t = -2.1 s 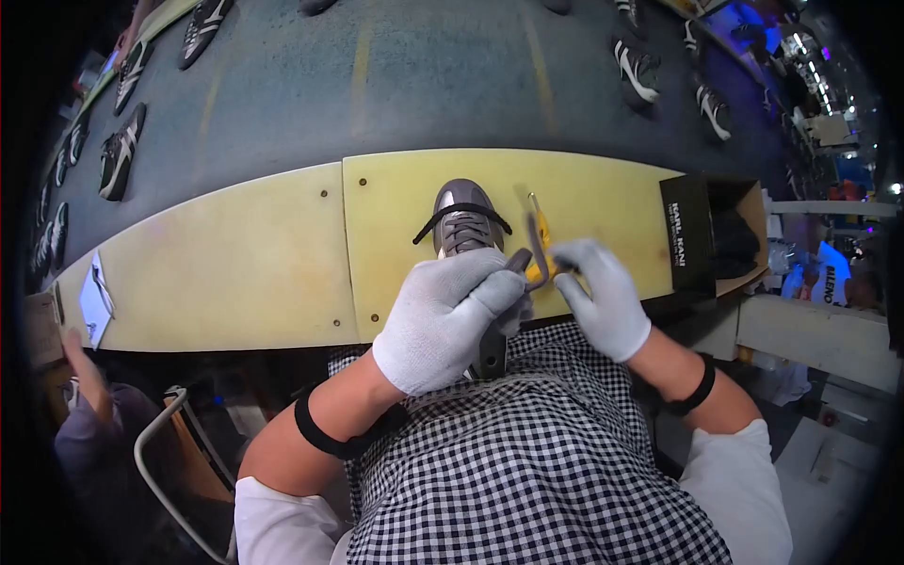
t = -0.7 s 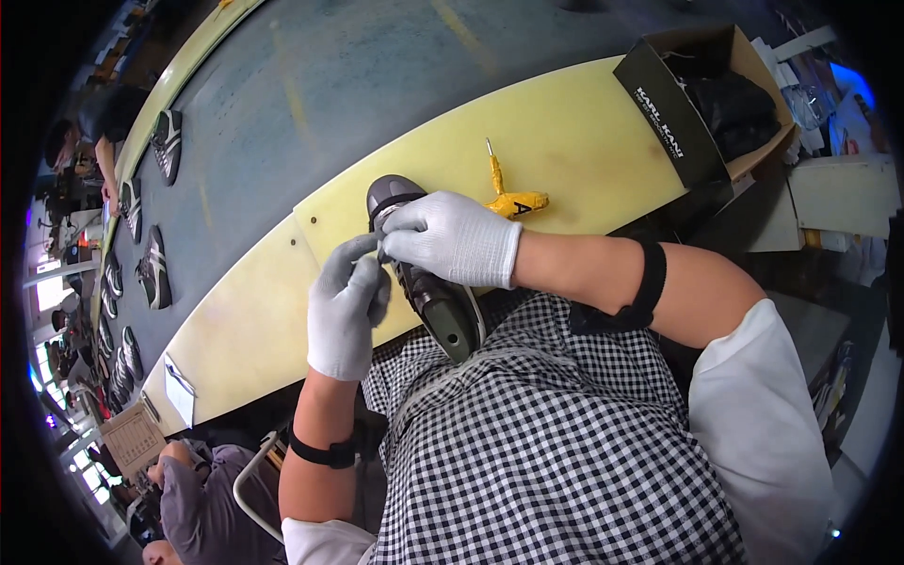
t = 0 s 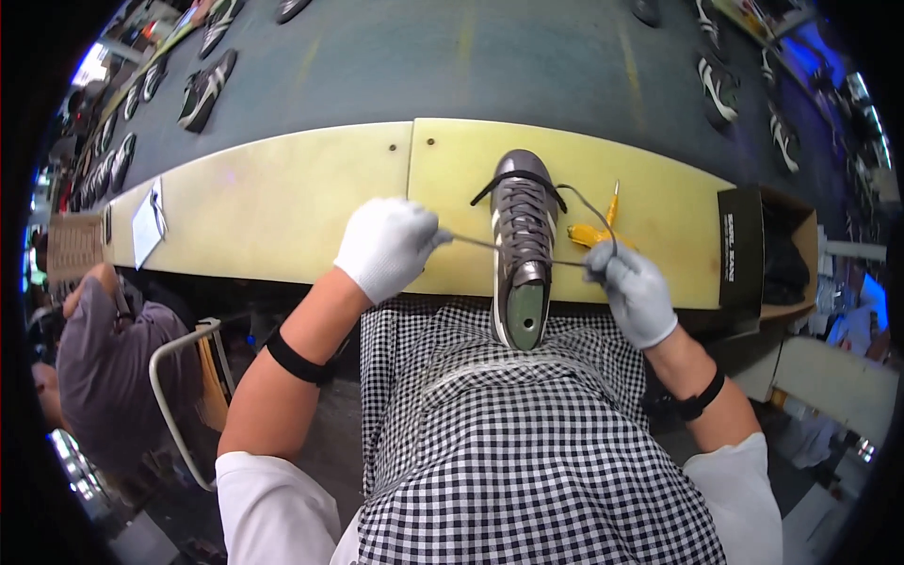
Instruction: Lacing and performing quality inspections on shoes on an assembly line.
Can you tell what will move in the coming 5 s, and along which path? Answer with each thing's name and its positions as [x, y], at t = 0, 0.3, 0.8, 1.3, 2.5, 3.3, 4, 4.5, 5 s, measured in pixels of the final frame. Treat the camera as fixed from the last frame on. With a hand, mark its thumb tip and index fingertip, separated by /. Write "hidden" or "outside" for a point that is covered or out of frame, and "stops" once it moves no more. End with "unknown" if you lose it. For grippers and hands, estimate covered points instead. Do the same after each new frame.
gray sneaker with white stripes: [523, 247] [523, 248] [523, 247] [512, 247] [515, 245] [550, 225] [689, 93] [715, 103] [715, 103]
gray sneaker with white stripes: [206, 90] [206, 90] [206, 90] [206, 90] [206, 90] [206, 90] [206, 90] [206, 90] [249, 58]
left hand: [447, 237]/[420, 238] [480, 257]/[473, 226] [503, 274]/[516, 220] [466, 254]/[465, 263] [459, 245]/[455, 237] [547, 276]/[546, 250] [400, 245]/[408, 240] [306, 188]/[312, 188] [233, 92]/[230, 108]
right hand: [609, 254]/[593, 263] [596, 270]/[597, 242] [570, 276]/[561, 262] [561, 248]/[550, 255] [566, 272]/[556, 268] [557, 317]/[558, 267] [699, 125]/[699, 124] [666, 177]/[667, 163] [680, 192]/[680, 179]

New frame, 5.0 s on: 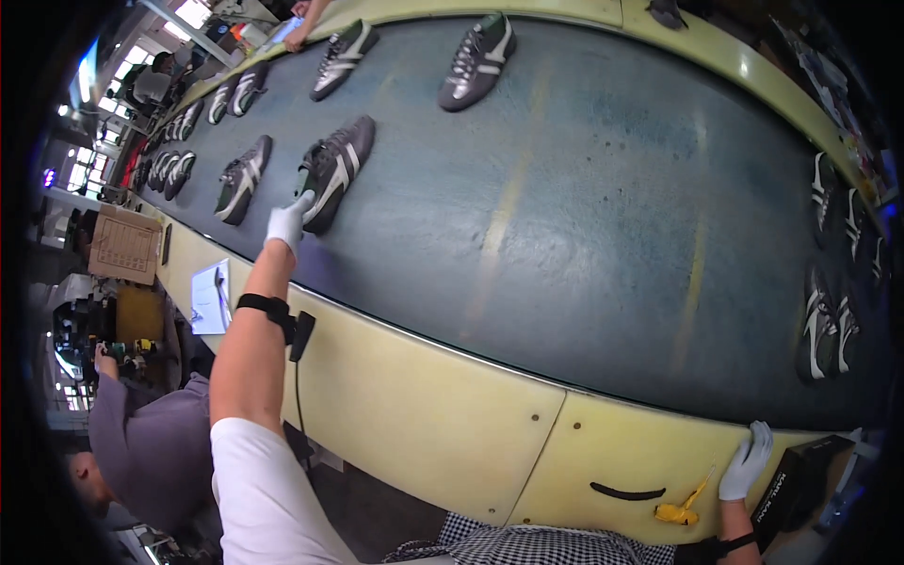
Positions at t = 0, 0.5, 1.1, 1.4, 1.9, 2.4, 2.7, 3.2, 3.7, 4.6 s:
gray sneaker with white stripes: [335, 172] [350, 230] [646, 564] outside outside outside outside outside outside outside
black curved strip: [627, 494] [627, 494] [627, 494] [632, 488] [626, 469] stops
left hand: [314, 196]/[309, 206] [348, 224]/[369, 206] [597, 470]/[615, 432] [612, 478]/[639, 427] [564, 554]/[592, 528] [583, 559]/[606, 538] [616, 559]/[616, 556] outside [625, 551]/[634, 532] [525, 528]/[531, 521]
right hand: [750, 442]/[756, 427] [726, 436]/[728, 416] outside/[642, 558] outside/[629, 546] outside/[624, 541] outside outside/[724, 551] [631, 558]/[617, 562] outside/[605, 558] [642, 537]/[625, 548]

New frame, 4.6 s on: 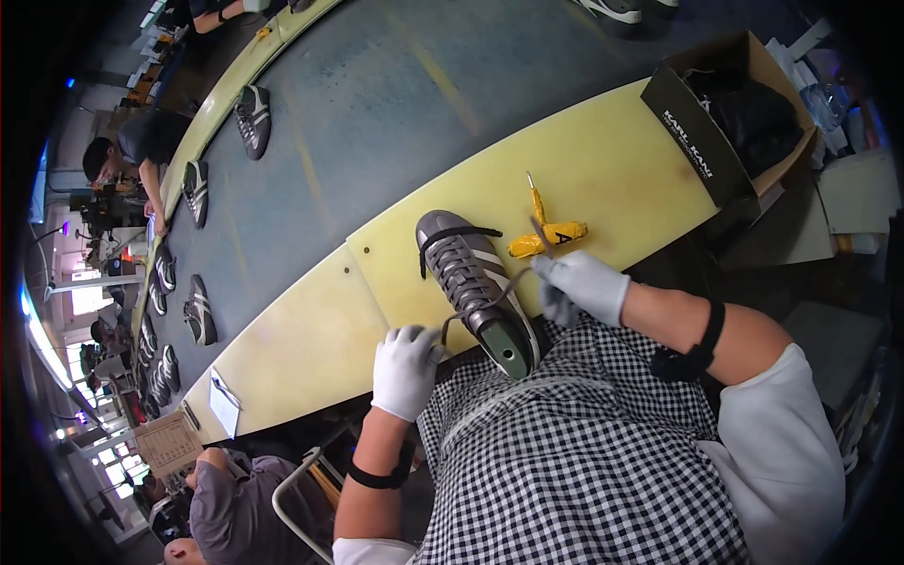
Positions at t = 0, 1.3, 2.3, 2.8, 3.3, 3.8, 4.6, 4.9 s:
gray sneaker with white stripes: [473, 290] [467, 292] [472, 293] [491, 275] [563, 91] [528, 18] stops
left hand: [435, 349]/[430, 338] [435, 295]/[432, 307] [436, 332]/[434, 325] [490, 361]/[469, 295] [373, 343]/[350, 334] [369, 340]/[352, 332] [367, 338]/[353, 331] [376, 332]/[362, 326]
right hand: [533, 273]/[543, 301] [485, 311]/[470, 324] [526, 303]/[519, 301] [522, 356]/[519, 285] [592, 98]/[570, 99] [359, 504]/[303, 519] [458, 520]/[476, 525] [492, 174]/[513, 186]

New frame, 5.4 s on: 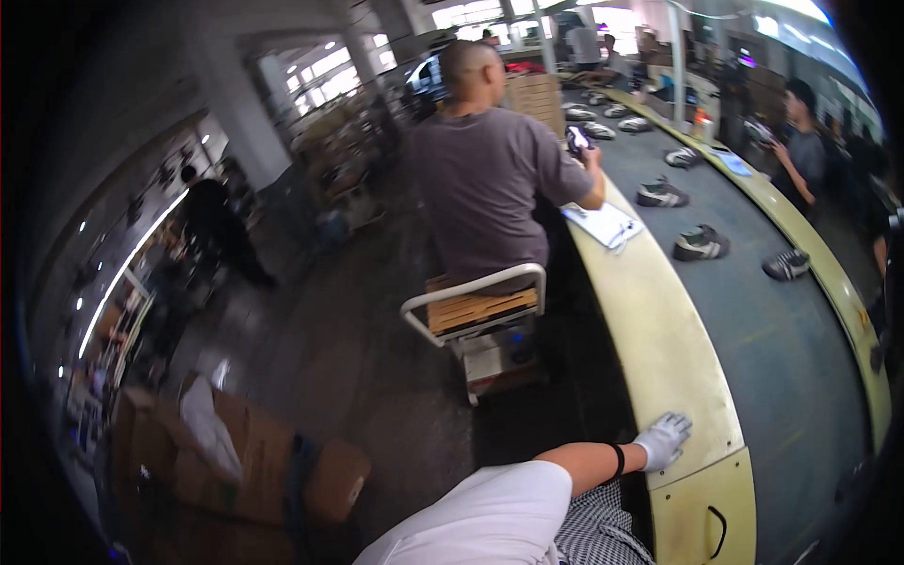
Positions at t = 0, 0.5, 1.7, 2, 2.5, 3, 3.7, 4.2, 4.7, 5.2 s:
gray sneaker with white stripes: [701, 244] [701, 244] [713, 253] [728, 264] [804, 421] outside [716, 555] [730, 564] [766, 546] [728, 534]
left hand: [677, 450]/[684, 432] [674, 411]/[669, 385] [690, 258]/[672, 248] [721, 271]/[712, 273] [745, 493]/[770, 439] [722, 524]/[743, 508] [705, 537]/[715, 533] [752, 529]/[770, 514] [707, 546]/[690, 550] [736, 538]/[734, 539]

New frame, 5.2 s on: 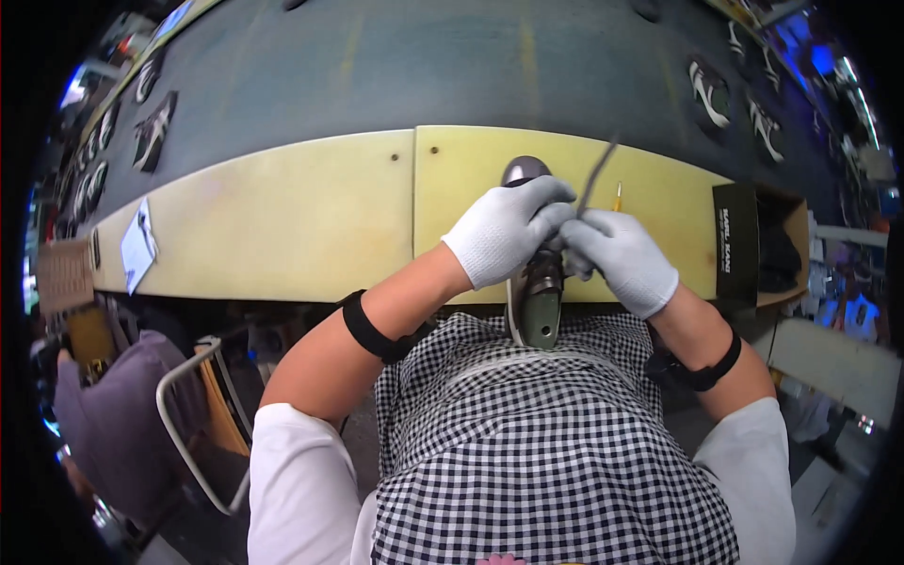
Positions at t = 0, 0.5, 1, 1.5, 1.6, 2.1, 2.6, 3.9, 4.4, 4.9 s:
gray sneaker with white stripes: [534, 254] [566, 263] [576, 266] [536, 258] [543, 257] [545, 255] [551, 259] [684, 112] [687, 54] [687, 54]
left hand: [559, 211]/[562, 203] [524, 253]/[516, 254] [471, 282]/[482, 238] [474, 261]/[476, 263] [468, 267]/[474, 270] [506, 243]/[486, 254] [501, 287]/[489, 288] [303, 202]/[267, 180] [290, 209]/[249, 202] unknown
right hand: [564, 233]/[557, 250] [574, 231]/[558, 234] [581, 284]/[576, 283] [561, 275]/[554, 266] [567, 261]/[556, 258] [536, 267]/[524, 258] [546, 281]/[537, 275] [714, 144]/[688, 142] [654, 157]/[658, 149] [650, 158]/[657, 149]

